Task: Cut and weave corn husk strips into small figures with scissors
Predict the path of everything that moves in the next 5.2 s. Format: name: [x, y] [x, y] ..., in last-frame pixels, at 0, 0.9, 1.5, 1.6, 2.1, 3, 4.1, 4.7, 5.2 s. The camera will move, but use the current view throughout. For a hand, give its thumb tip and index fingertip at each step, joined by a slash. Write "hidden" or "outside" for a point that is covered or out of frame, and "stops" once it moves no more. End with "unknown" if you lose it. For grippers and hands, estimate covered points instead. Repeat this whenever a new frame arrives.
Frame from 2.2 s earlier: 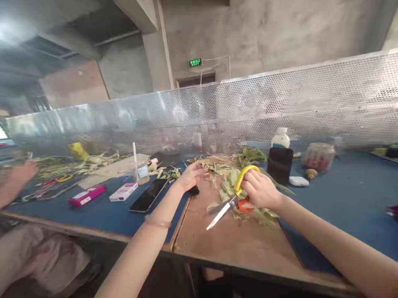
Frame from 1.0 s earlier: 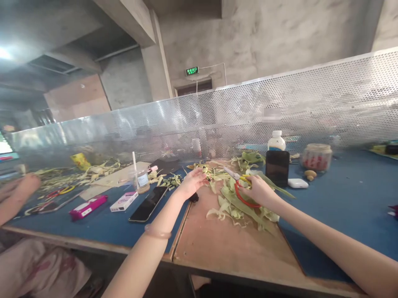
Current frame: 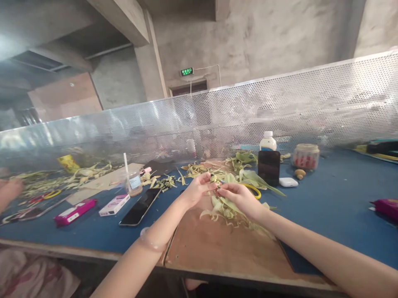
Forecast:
left hand: [216, 186]/[212, 183] [216, 184]/[211, 182] [218, 184]/[221, 185] [217, 184]/[222, 185] [216, 181]/[219, 186] [216, 180]/[215, 190] [222, 188]/[224, 190] [225, 196]/[223, 198] [221, 189]/[223, 190]
right hand: [219, 190]/[218, 196] [219, 189]/[217, 194] [220, 189]/[216, 191] [220, 191]/[217, 191] [217, 195]/[219, 200] [223, 184]/[227, 192] [228, 180]/[228, 188] stops

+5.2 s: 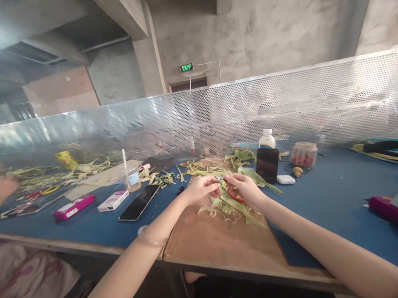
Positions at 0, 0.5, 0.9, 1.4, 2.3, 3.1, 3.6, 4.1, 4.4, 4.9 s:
left hand: [220, 185]/[222, 187] [220, 187]/[219, 189] [221, 186]/[218, 189] [218, 184]/[219, 186] [220, 183]/[219, 181] [220, 181]/[220, 180] [220, 182]/[219, 181] [219, 181]/[220, 184] [216, 179]/[221, 188] [215, 176]/[227, 183]

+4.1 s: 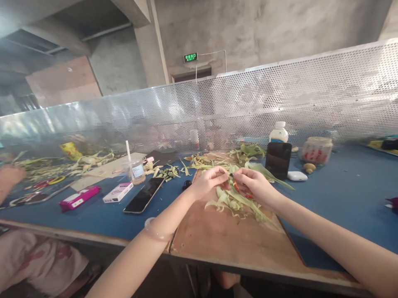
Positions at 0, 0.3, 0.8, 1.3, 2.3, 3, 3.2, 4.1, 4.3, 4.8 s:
scissors with yellow and orange handles: [239, 186] [239, 186] [239, 186] [239, 186] [240, 182] [238, 167] [238, 169] [235, 178] stops
small woven corn husk figure: [231, 173] [226, 177] [230, 177] [229, 174] [216, 167] [214, 163] [213, 160] stops
left hand: [229, 175]/[230, 178] [226, 173]/[231, 183] [224, 170]/[237, 178] [228, 176]/[229, 176] [219, 167]/[218, 168] [216, 165]/[216, 165] [212, 161]/[212, 161] stops
right hand: [234, 174]/[238, 181] [235, 174]/[232, 174] [236, 173]/[238, 177] [234, 174]/[238, 186] [245, 186]/[254, 186] [244, 175]/[251, 177] unknown

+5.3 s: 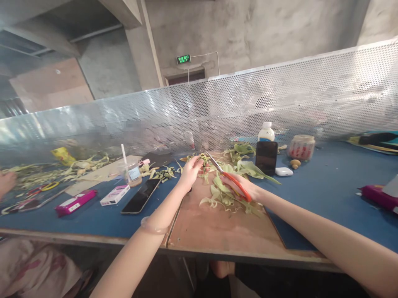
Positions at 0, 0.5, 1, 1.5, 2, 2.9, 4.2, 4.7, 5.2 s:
scissors with yellow and orange handles: [226, 175] [226, 176] [226, 177] [225, 176] [226, 176] [226, 178] [225, 179] [224, 190] [210, 212]
right hand: [220, 180]/[227, 185] [220, 182]/[227, 186] [221, 181]/[226, 187] [220, 183]/[227, 187] [220, 183]/[228, 187] [221, 182]/[230, 188] [221, 183]/[230, 189] [221, 194]/[227, 194] [217, 218]/[215, 199]

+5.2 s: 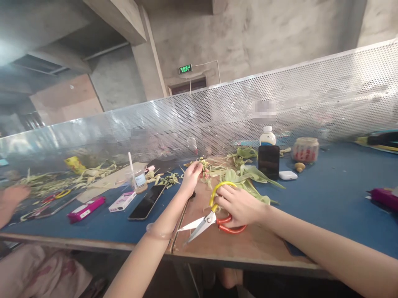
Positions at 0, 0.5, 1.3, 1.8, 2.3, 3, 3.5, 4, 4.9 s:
scissors with yellow and orange handles: [213, 217] [208, 212] [235, 177] [234, 177] [225, 184] stops
small woven corn husk figure: [203, 162] [204, 165] [204, 164] [202, 162] [196, 160] stops
left hand: [203, 165]/[204, 167] [206, 167]/[206, 169] [205, 166]/[207, 167] [203, 165]/[204, 166] [195, 163]/[195, 162] [194, 162]/[196, 160] stops
right hand: [220, 223]/[218, 204] [214, 218]/[212, 200] [228, 175]/[228, 183] [228, 175]/[229, 184] [220, 189]/[228, 192] stops

